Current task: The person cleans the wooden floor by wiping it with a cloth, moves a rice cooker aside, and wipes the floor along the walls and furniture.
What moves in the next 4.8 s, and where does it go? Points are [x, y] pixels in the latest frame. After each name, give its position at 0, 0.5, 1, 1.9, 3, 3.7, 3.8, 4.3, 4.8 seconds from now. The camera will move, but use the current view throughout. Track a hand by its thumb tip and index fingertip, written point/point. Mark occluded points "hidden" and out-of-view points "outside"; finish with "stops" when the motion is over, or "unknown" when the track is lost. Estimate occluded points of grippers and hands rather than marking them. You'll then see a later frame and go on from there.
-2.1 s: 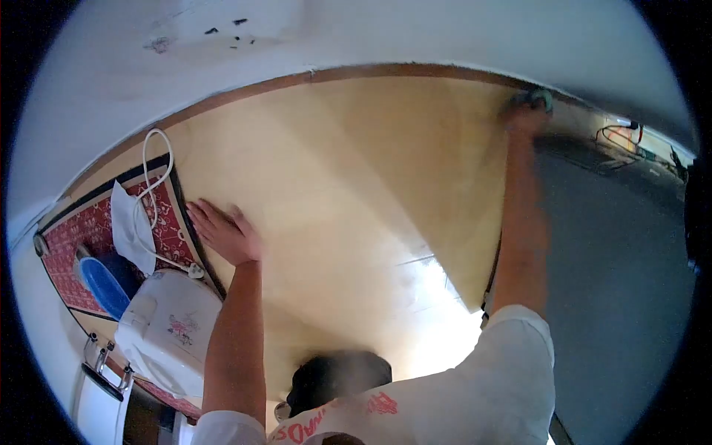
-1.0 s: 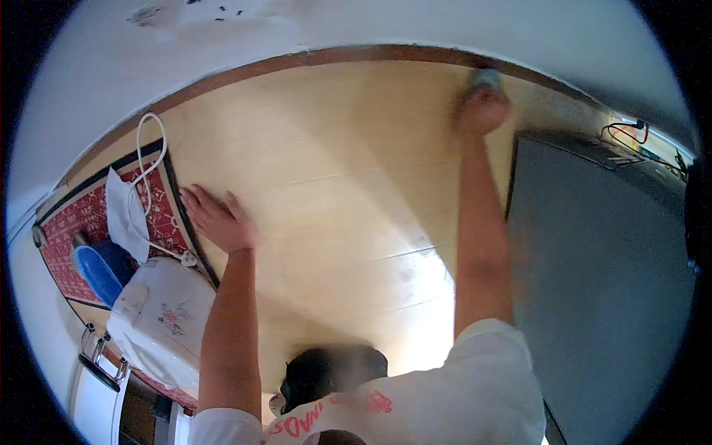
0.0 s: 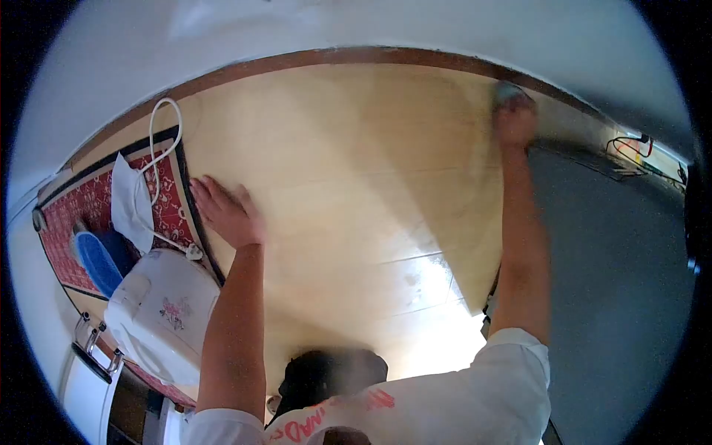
green cleaning cloth: [508, 93] [511, 93] [419, 148] [431, 160] [508, 164] [549, 113] [549, 110] [539, 116] [540, 117]
right hand: [505, 102]/[508, 101] [507, 98]/[511, 101] [431, 163]/[432, 160] [490, 99]/[491, 83] [549, 154]/[552, 150] [520, 91]/[520, 90] [511, 92]/[513, 91] [502, 93]/[508, 93] [501, 98]/[504, 92]

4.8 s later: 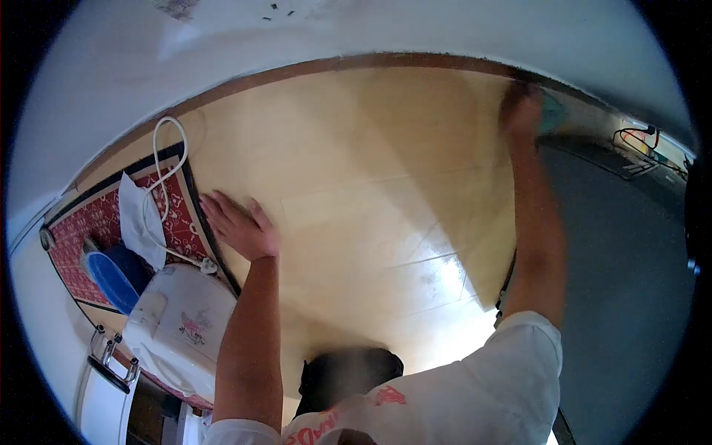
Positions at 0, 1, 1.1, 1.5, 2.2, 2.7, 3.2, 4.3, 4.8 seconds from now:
green cleaning cloth: [547, 112] [525, 92] [519, 92] [536, 93] [343, 101] [364, 79] [346, 115] [419, 89] [455, 97]
right hand: [509, 95]/[511, 89] [559, 97]/[570, 93] [529, 92]/[553, 88] [520, 85]/[543, 87] [359, 111]/[354, 84] [357, 87]/[363, 75] [364, 121]/[347, 107] [380, 85]/[383, 76] [402, 83]/[403, 78]

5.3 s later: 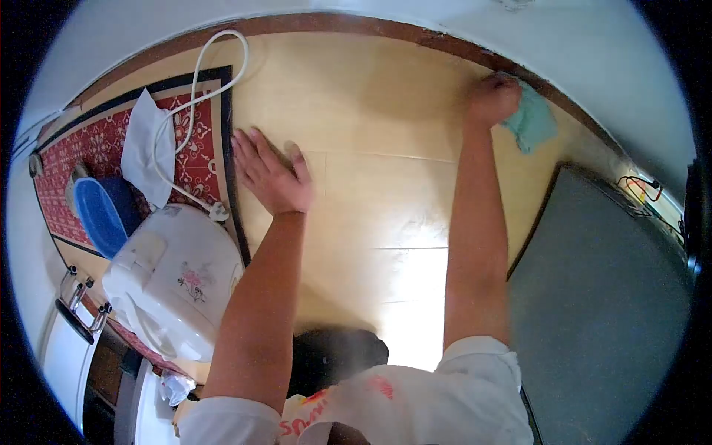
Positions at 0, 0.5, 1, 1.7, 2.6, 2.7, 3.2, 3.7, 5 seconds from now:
green cleaning cloth: [530, 115] [505, 104] stops
left hand: [293, 146]/[251, 129] [299, 152]/[260, 139] [327, 339]/[318, 321] [323, 397]/[310, 389] stops
right hand: [487, 79]/[490, 77] [409, 301]/[421, 281] [367, 392]/[364, 394] [388, 404]/[395, 397] [356, 400]/[381, 394] [356, 401]/[381, 395] [356, 403]/[380, 395] [356, 400]/[380, 393] [356, 396]/[380, 389]

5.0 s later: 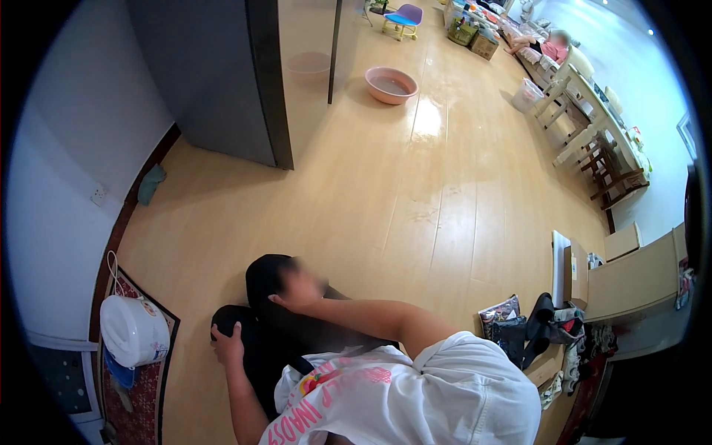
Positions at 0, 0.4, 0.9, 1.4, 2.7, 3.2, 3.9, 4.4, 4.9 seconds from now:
left hand: [238, 326]/[212, 326] [237, 326]/[212, 325] [236, 326]/[212, 326] [233, 326]/[211, 327] [231, 328]/[211, 329] [229, 328]/[210, 329] [163, 278]/[156, 278] [139, 253]/[128, 259] [139, 252]/[128, 258]
right hand: [274, 297]/[283, 270] [274, 297]/[284, 272] [274, 298]/[283, 269] [274, 297]/[284, 272] [272, 298]/[279, 268] [270, 298]/[282, 267] [221, 243]/[223, 238] [149, 196]/[147, 193] [149, 190]/[145, 188]

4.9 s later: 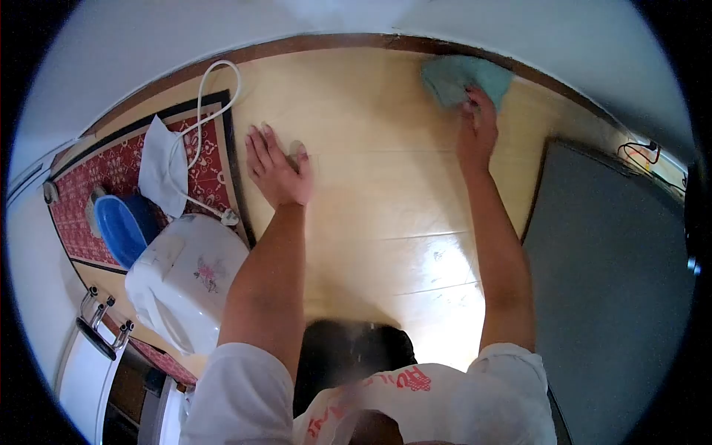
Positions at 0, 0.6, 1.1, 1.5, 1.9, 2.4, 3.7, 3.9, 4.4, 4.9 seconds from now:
green cleaning cloth: [465, 81] [533, 171] [521, 138] [569, 184] [517, 149] [521, 136] [530, 137] [532, 129] [527, 125] [393, 96]
right hand: [466, 106]/[469, 93] [586, 175]/[589, 160] [578, 147]/[583, 146] [624, 249]/[625, 243] [563, 130]/[567, 132] [526, 99]/[539, 96] [533, 95]/[540, 94] [523, 98]/[526, 99] [516, 96]/[524, 92] [333, 90]/[335, 67]

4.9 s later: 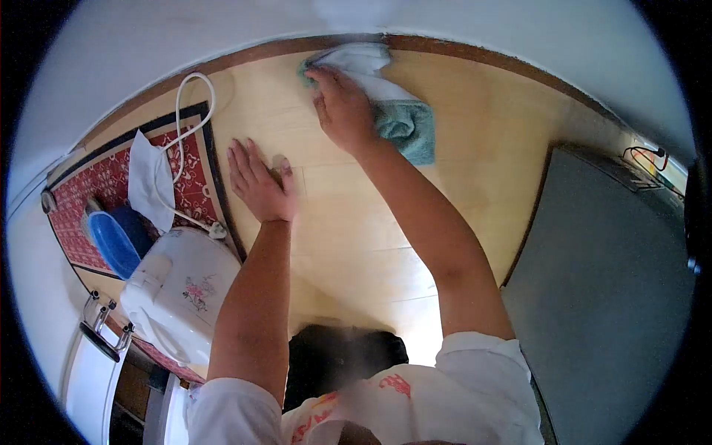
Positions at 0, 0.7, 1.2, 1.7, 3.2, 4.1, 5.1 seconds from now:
green cleaning cloth: [380, 102] [490, 141] [517, 193] [420, 161] [299, 136] [281, 158] [275, 252]
left hand: [284, 159]/[248, 140] [283, 161]/[248, 141] [286, 161]/[251, 141] [286, 160]/[253, 142] [273, 169]/[237, 151] unknown
right hand: [313, 98]/[314, 72] [524, 148]/[535, 128] [515, 180]/[533, 165] [409, 161]/[399, 141] [265, 101]/[237, 97] [252, 127]/[231, 114] [267, 245]/[255, 245]

